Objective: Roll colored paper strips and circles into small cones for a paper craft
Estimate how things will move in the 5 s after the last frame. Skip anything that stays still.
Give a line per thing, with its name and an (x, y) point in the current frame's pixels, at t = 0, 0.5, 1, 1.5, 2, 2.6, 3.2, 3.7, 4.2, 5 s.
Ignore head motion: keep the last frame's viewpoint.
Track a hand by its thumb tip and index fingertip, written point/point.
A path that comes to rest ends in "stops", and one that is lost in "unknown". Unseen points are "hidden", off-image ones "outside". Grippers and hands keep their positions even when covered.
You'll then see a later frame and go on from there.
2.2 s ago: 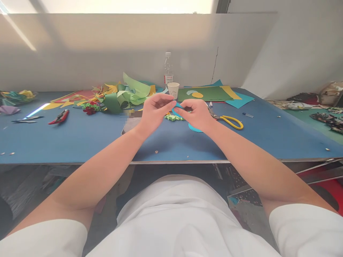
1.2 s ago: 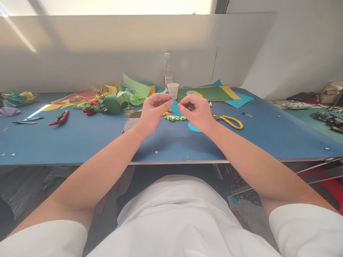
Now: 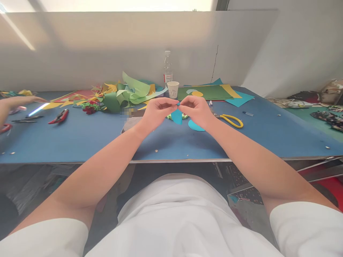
folded blue paper circle: (177, 115) (178, 116) (177, 117) (175, 114) (173, 111) (167, 103) (175, 105) (177, 106) stops
left hand: (179, 108)/(179, 104) (180, 110)/(180, 106) (180, 110)/(180, 107) (178, 107)/(177, 104) (175, 101)/(172, 104) (174, 101)/(171, 104) (179, 105)/(174, 105) (175, 99)/(178, 104) (175, 99)/(181, 105) (175, 100)/(178, 100)
right hand: (179, 109)/(181, 110) (180, 106)/(183, 110) (181, 106)/(184, 111) (175, 110)/(181, 113) (179, 114)/(180, 116) (184, 116)/(185, 116) (178, 106)/(187, 111) (178, 103)/(184, 104) (180, 102)/(181, 100) (178, 106)/(179, 105)

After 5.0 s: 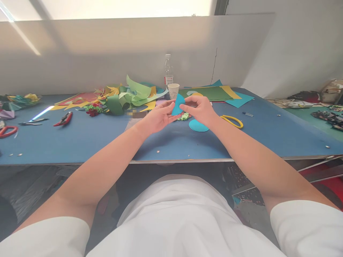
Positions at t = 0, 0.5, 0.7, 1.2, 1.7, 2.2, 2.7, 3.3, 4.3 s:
left hand: (175, 102)/(178, 102) (175, 102)/(172, 97) (180, 111)/(175, 95) (178, 110)/(177, 103) (178, 111)/(177, 101) (178, 111)/(177, 104) (177, 109)/(175, 105) (178, 111)/(176, 103) (178, 110)/(175, 110)
right hand: (178, 107)/(179, 107) (180, 112)/(184, 112) (181, 113)/(185, 112) (179, 112)/(180, 96) (178, 111)/(179, 101) (177, 111)/(179, 101) (177, 109)/(178, 103) (177, 110)/(179, 100) (175, 111)/(178, 110)

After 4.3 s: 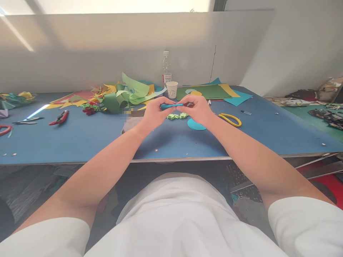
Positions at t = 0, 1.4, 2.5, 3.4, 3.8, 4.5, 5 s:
left hand: (176, 109)/(173, 108) (177, 109)/(177, 109) (178, 111)/(172, 115) (177, 114)/(172, 119) (177, 113)/(174, 117) (173, 106)/(173, 109) (170, 103)/(169, 105)
right hand: (174, 109)/(177, 108) (176, 108)/(179, 108) (176, 110)/(178, 108) (173, 113)/(176, 114) (174, 111)/(178, 113) (176, 108)/(179, 110) (178, 104)/(181, 105)

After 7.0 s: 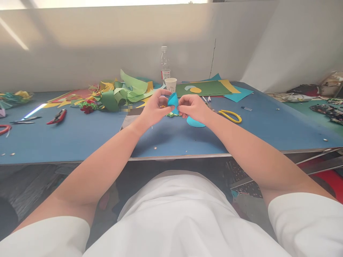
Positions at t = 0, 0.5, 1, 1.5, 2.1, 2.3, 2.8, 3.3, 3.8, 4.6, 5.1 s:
left hand: (174, 110)/(171, 97) (175, 118)/(174, 102) (171, 121)/(175, 103) (176, 116)/(175, 103) (177, 116)/(175, 117) (174, 114)/(174, 117) (177, 113)/(176, 111) (175, 110)/(175, 101) (175, 111)/(173, 107) stops
right hand: (178, 112)/(180, 109) (180, 105)/(183, 105) (177, 112)/(180, 111) (177, 114)/(180, 114) (181, 113)/(183, 112) (184, 105)/(186, 105) (177, 106)/(176, 102) (173, 109)/(176, 104) (175, 102)/(182, 103) (175, 112)/(175, 107) (173, 112)/(176, 111)

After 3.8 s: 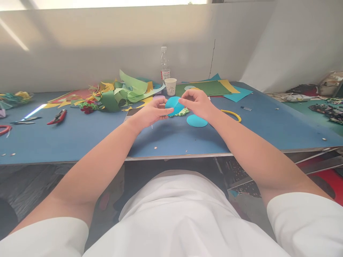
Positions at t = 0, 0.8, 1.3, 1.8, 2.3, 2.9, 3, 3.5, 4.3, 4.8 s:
folded blue paper circle: (174, 106) (173, 107) (171, 108) (173, 112) (173, 113) (173, 114) (173, 115) (174, 112) stops
right hand: (175, 102)/(182, 103) (175, 112)/(175, 107) (173, 112)/(176, 111) (176, 111)/(176, 112) (175, 110)/(176, 112) (174, 114)/(175, 108) (175, 113)/(175, 108) (174, 109)/(177, 104) (174, 107)/(176, 104) (174, 109)/(175, 108)

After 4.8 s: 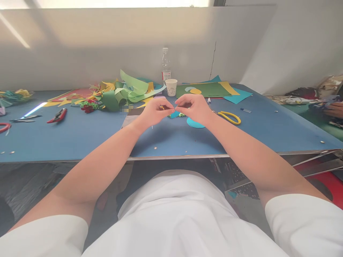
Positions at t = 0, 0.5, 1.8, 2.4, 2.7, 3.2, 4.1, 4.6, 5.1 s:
folded blue paper circle: (175, 113) (174, 111) (174, 108) (174, 109) (174, 107) (173, 106) (173, 106) (173, 105) (175, 102)
left hand: (175, 111)/(174, 113) (174, 110)/(172, 112) (176, 114)/(174, 115) (177, 114)/(174, 116) (176, 113)/(171, 115) (175, 111)/(173, 113) (174, 111)/(169, 108) (173, 107)/(170, 101) (174, 106)/(171, 100)
right hand: (174, 110)/(176, 108) (176, 106)/(177, 107) (179, 106)/(186, 114) (177, 113)/(179, 115) (172, 105)/(182, 114) (175, 112)/(178, 114) (176, 111)/(180, 112) (176, 107)/(180, 109) (178, 104)/(182, 108)

